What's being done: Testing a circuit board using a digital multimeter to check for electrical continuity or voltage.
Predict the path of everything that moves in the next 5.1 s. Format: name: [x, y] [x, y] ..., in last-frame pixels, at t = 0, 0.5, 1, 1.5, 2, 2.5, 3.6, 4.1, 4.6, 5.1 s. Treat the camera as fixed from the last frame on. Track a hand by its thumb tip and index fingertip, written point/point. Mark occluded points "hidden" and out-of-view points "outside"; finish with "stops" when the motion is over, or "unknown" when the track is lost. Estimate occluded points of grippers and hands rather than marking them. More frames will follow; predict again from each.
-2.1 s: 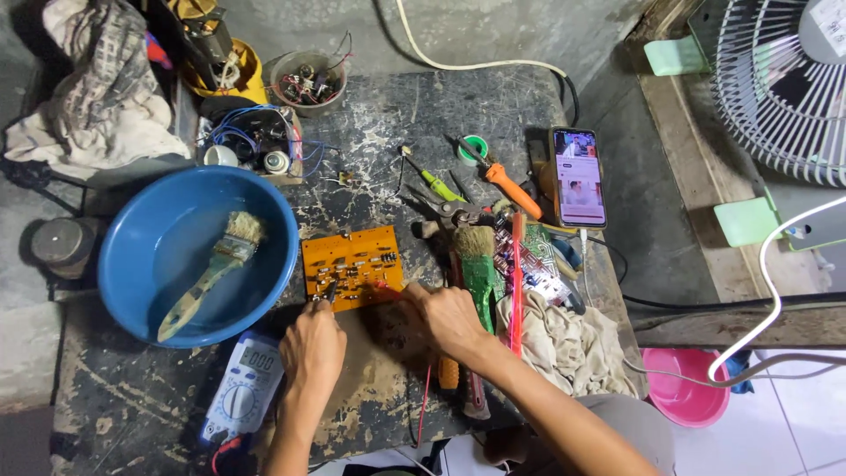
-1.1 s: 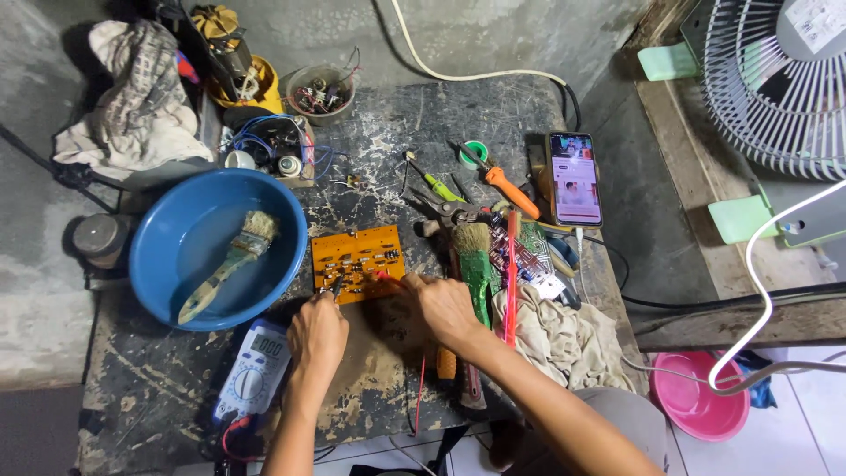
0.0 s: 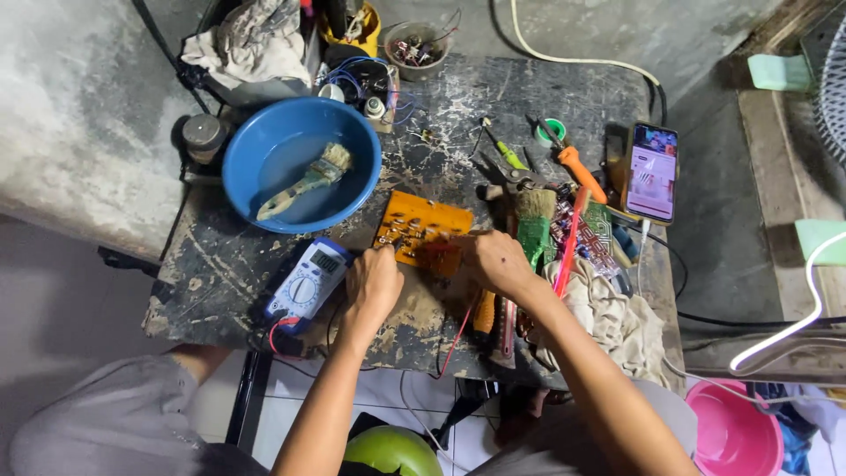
left hand: [390, 270]/[389, 261] [392, 278]/[393, 274] stops

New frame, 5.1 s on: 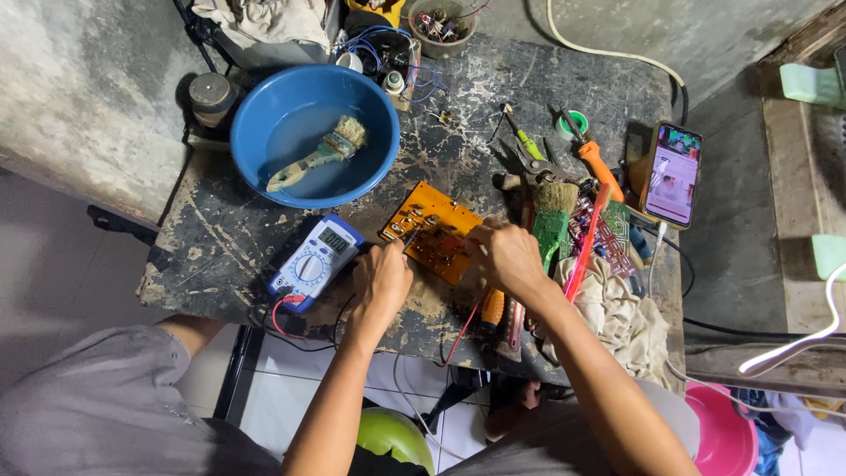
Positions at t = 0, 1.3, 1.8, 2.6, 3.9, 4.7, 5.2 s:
right hand: [476, 249]/[474, 243] [491, 251]/[492, 252] [496, 257]/[498, 256] [493, 259]/[490, 255] [490, 257]/[490, 255] [496, 256]/[499, 255] [487, 260]/[493, 258]

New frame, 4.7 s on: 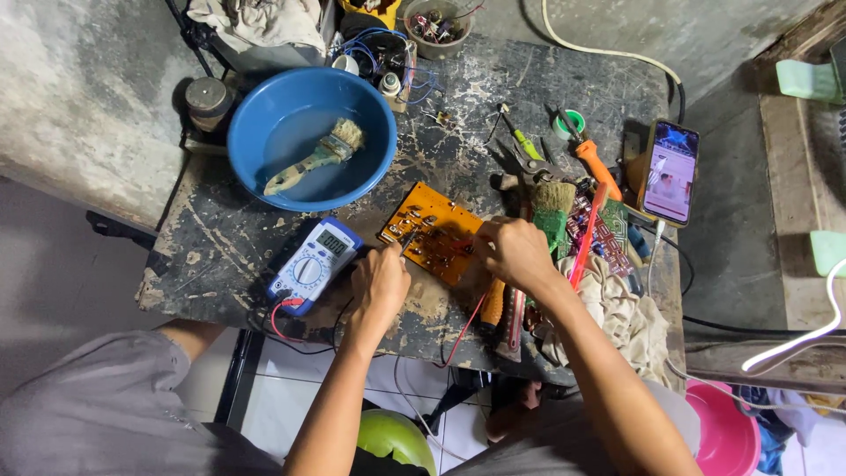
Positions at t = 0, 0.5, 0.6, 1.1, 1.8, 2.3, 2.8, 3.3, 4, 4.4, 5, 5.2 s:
red multimeter probe: [471, 243] [467, 245] [458, 247] [470, 240] [459, 248] [467, 240] [465, 235] [473, 235] [458, 244] stops
left hand: [398, 265]/[399, 265] [400, 265]/[402, 263] [399, 262]/[400, 262] [397, 262]/[399, 265] [398, 264]/[400, 259] [399, 264]/[401, 261] [399, 271]/[400, 267] [397, 270]/[400, 267] [403, 268]/[404, 258] [405, 272]/[406, 263] [404, 269]/[405, 262] [404, 261]/[403, 249]
right hand: [494, 256]/[498, 255] [485, 261]/[491, 259] [484, 267]/[483, 261] [487, 256]/[486, 250] [484, 261]/[484, 257] [486, 250]/[484, 243] [473, 241]/[474, 237] [487, 240]/[489, 239] [483, 261]/[485, 258] [482, 257]/[484, 262] [476, 249]/[478, 247] [479, 246]/[482, 247]

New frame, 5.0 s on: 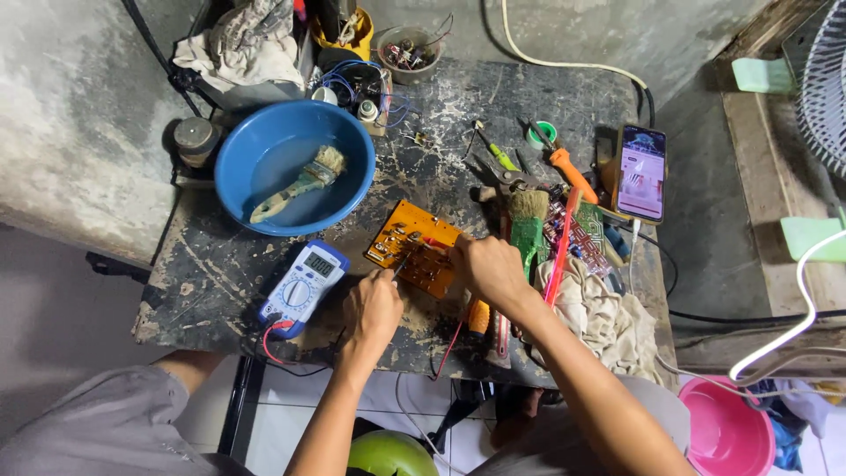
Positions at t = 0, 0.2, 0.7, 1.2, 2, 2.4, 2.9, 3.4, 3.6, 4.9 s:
red multimeter probe: [442, 246] [443, 251] [445, 249] [449, 253] [452, 257] [437, 261] [455, 259] [452, 251] [449, 260] [453, 245]
right hand: [461, 260]/[464, 259] [465, 257]/[469, 259] [462, 260]/[463, 257] [466, 264]/[467, 262] [468, 269]/[472, 270] [450, 275]/[453, 267] [469, 268]/[474, 272] [463, 264]/[468, 265] [467, 279]/[473, 283] [462, 267]/[466, 261]

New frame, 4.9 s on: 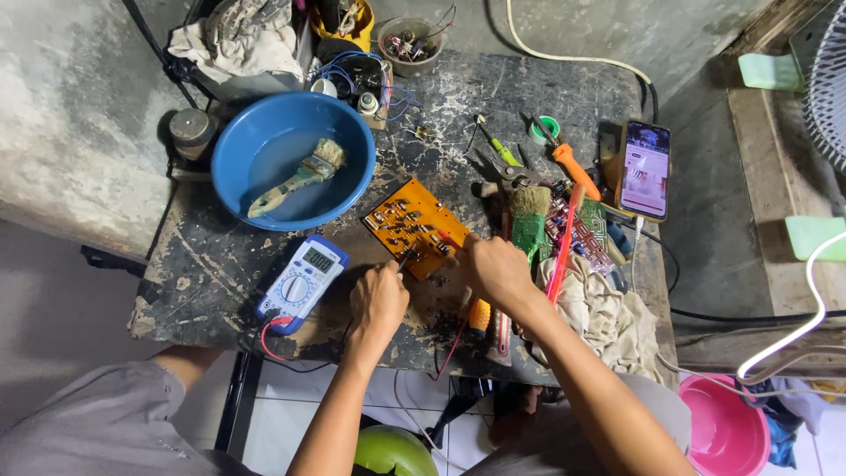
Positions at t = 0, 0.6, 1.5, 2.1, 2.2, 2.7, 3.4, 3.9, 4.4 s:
red multimeter probe: [453, 242] [445, 254] [453, 244] [457, 254] [460, 253] [458, 259] [455, 260] [454, 254] [458, 251]
right hand: [463, 265]/[467, 258] [463, 274]/[469, 273] [461, 263]/[466, 262] [475, 273]/[484, 277] [480, 270]/[488, 274] [482, 277]/[488, 283] [465, 275]/[477, 281] [474, 274]/[481, 277] [477, 271]/[485, 273]

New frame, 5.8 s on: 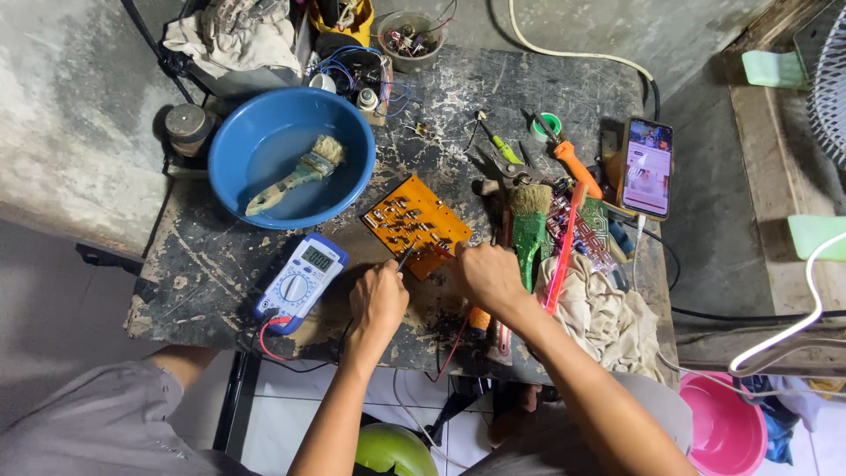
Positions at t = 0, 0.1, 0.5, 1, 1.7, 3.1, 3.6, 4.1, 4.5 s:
red multimeter probe: [447, 251] [442, 261] [439, 262] [435, 265] [437, 264] [435, 258] [439, 262] [431, 261] [438, 253]
right hand: [461, 265]/[464, 264] [460, 274]/[467, 281] [449, 277]/[457, 279] [453, 280]/[457, 280] [449, 278]/[458, 281] [452, 276]/[458, 282] [456, 263]/[461, 279] [453, 266]/[455, 279] [462, 261]/[461, 274]

